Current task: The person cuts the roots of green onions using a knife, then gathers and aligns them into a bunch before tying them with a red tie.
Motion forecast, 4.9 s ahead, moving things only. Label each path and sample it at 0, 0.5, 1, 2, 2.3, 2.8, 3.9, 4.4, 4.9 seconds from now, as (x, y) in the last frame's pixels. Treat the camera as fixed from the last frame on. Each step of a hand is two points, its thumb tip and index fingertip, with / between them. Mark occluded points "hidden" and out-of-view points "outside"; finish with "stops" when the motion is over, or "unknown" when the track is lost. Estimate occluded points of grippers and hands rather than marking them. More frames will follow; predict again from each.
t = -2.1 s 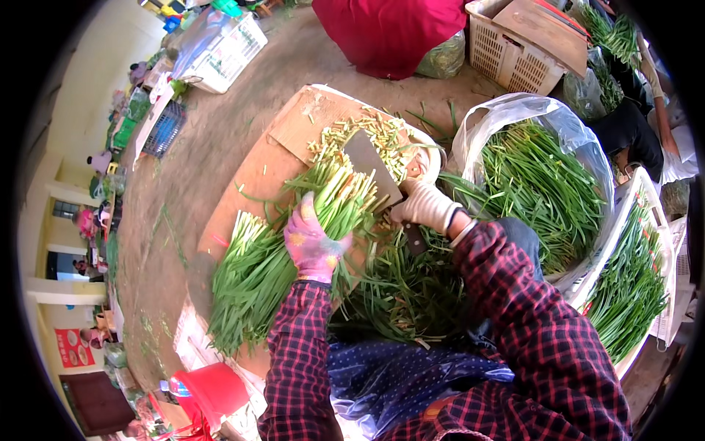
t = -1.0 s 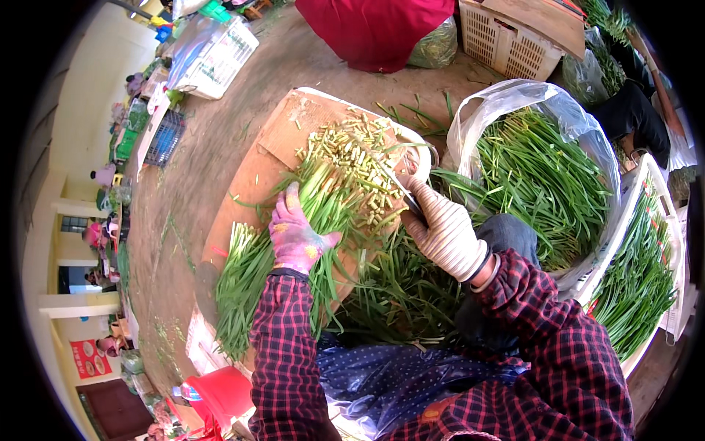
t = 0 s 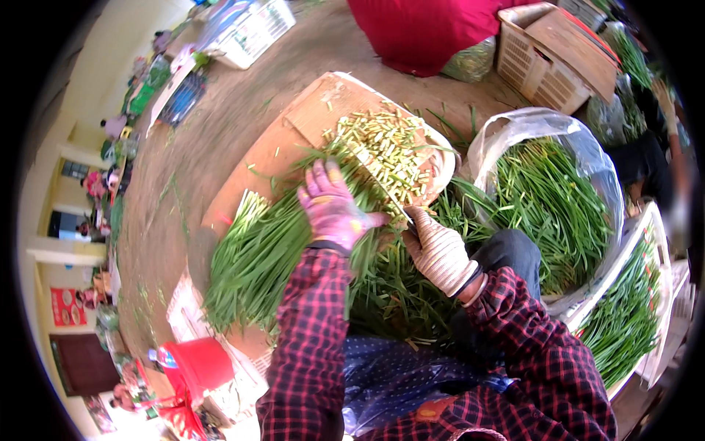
cleaver with black handle: (386, 193) (388, 175) (394, 170) (385, 158) (380, 150) (381, 133) (378, 142) stops
large bunch of green onions: (308, 226) (312, 222) (314, 219) (325, 223) (326, 219) (324, 221) (299, 249) (307, 253) (304, 260)
left hand: (383, 218)/(324, 159) (363, 207)/(329, 159) (366, 208)/(335, 165) (362, 203)/(334, 159) (361, 203)/(334, 160) (352, 207)/(329, 164) (355, 191)/(324, 168) (372, 268)/(374, 249) (340, 291)/(342, 268)
right hand: (409, 235)/(411, 211) (421, 216)/(423, 196) (431, 210)/(439, 196) (404, 186)/(416, 178) (395, 170)/(405, 167) (394, 159)/(402, 160) (311, 189)/(306, 171) (311, 191)/(313, 173) (275, 210)/(286, 182)

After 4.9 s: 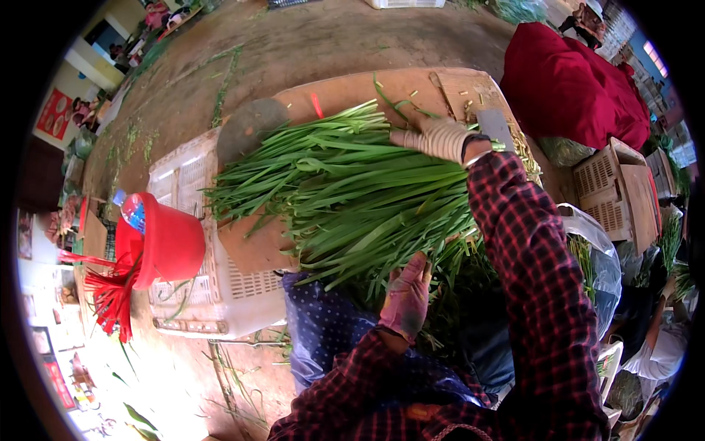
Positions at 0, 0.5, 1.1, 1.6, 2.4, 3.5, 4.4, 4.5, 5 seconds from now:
large bunch of green onions: (386, 204) (381, 230) (383, 243) (430, 274) (474, 130) (471, 132) (465, 167) (477, 186) (481, 191)
left hand: (412, 255)/(416, 235) (404, 256)/(408, 240) (389, 268)/(387, 255) (427, 280)/(462, 281) (455, 139)/(461, 114) (489, 95)/(487, 80) (474, 62)/(449, 58) (490, 87)/(461, 75) (544, 168)/(493, 89)
right hand: (395, 139)/(406, 123) (412, 245)/(403, 181) (361, 278)/(360, 222) (445, 337)/(461, 260) (495, 173)/(490, 76) (597, 183)/(635, 95) (496, 294)/(515, 247) (475, 289)/(514, 230) (492, 189)/(505, 116)

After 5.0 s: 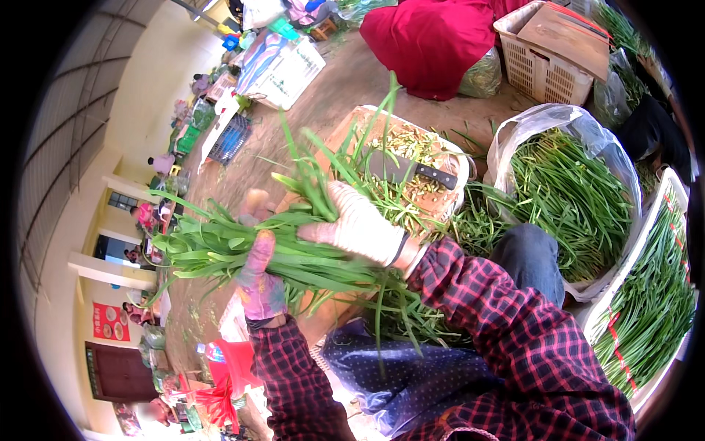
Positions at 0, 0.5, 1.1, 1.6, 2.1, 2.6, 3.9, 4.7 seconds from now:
large bunch of green onions: (292, 248) (286, 243) (294, 230) (321, 226) (335, 249) (344, 258) stops
left hand: (265, 233)/(260, 201) (279, 242)/(255, 213) (248, 200)/(253, 191) (297, 207)/(290, 186) (282, 230)/(273, 208) (278, 228)/(280, 204) (249, 256)/(259, 232) (260, 253)/(269, 230)
right hand: (303, 239)/(302, 184) (304, 259)/(289, 217) (452, 310)/(446, 301) (456, 314)/(458, 310) (456, 314)/(456, 309) (449, 339)/(449, 333) (449, 337)/(450, 332) (442, 336)/(443, 331)

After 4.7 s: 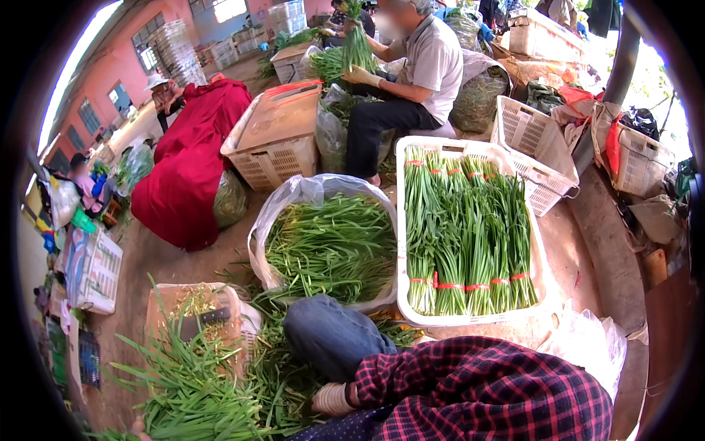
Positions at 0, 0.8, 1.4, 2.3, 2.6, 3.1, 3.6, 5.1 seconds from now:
large bunch of green onions: (193, 406) outside outside outside outside outside outside outside
left hand: (144, 426)/(141, 411) outside outside unknown
right hand: (329, 412)/(328, 408) (289, 402)/(279, 371) (299, 386)/(298, 375) outside (290, 402)/(286, 390) outside/(247, 417) (307, 374)/(305, 370) (298, 416)/(284, 426)

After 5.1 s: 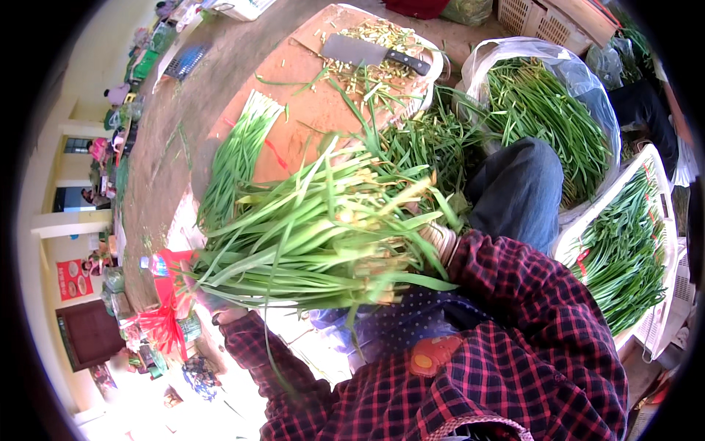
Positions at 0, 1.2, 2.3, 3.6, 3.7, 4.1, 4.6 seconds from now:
large bunch of green onions: (303, 243) (282, 248) (291, 246) (299, 249) (295, 249) (289, 256) (294, 255)
left hand: (180, 269)/(196, 256) (214, 293)/(223, 278) (233, 299)/(242, 281) (229, 300)/(239, 283) (228, 301)/(234, 284) (221, 309)/(220, 295) (215, 293)/(224, 284)
right hand: (403, 223)/(370, 216) (346, 256)/(352, 224) (376, 202)/(370, 211) (401, 209)/(404, 184) (368, 226)/(374, 193) (325, 236)/(323, 223) (351, 264)/(340, 248)

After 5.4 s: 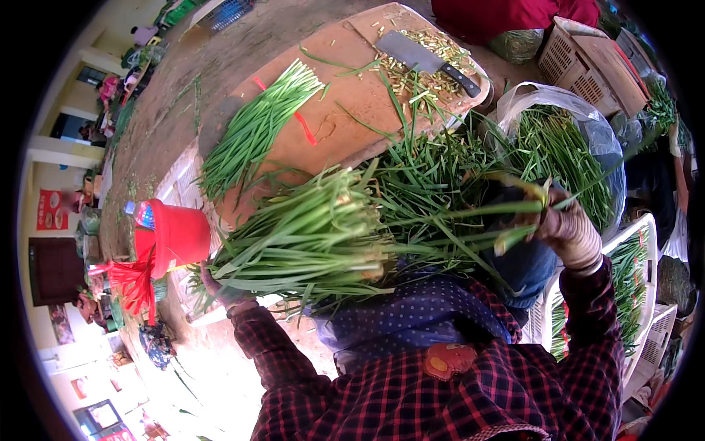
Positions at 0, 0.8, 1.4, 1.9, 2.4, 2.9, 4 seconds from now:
large bunch of green onions: (297, 243) (301, 242) (293, 254) (290, 250) (287, 251) (295, 250) (364, 209)
left hand: (204, 265)/(211, 252) (208, 272)/(218, 263) (192, 285)/(209, 274) (179, 291)/(193, 274) (180, 270)/(193, 272) (189, 282)/(200, 264) (177, 144)/(205, 109)
right hand: (526, 220)/(517, 218) (493, 211)/(482, 210) (366, 264)/(361, 233) (468, 201)/(457, 194) (340, 233)/(340, 211) (453, 198)/(447, 181) (415, 230)/(421, 201)

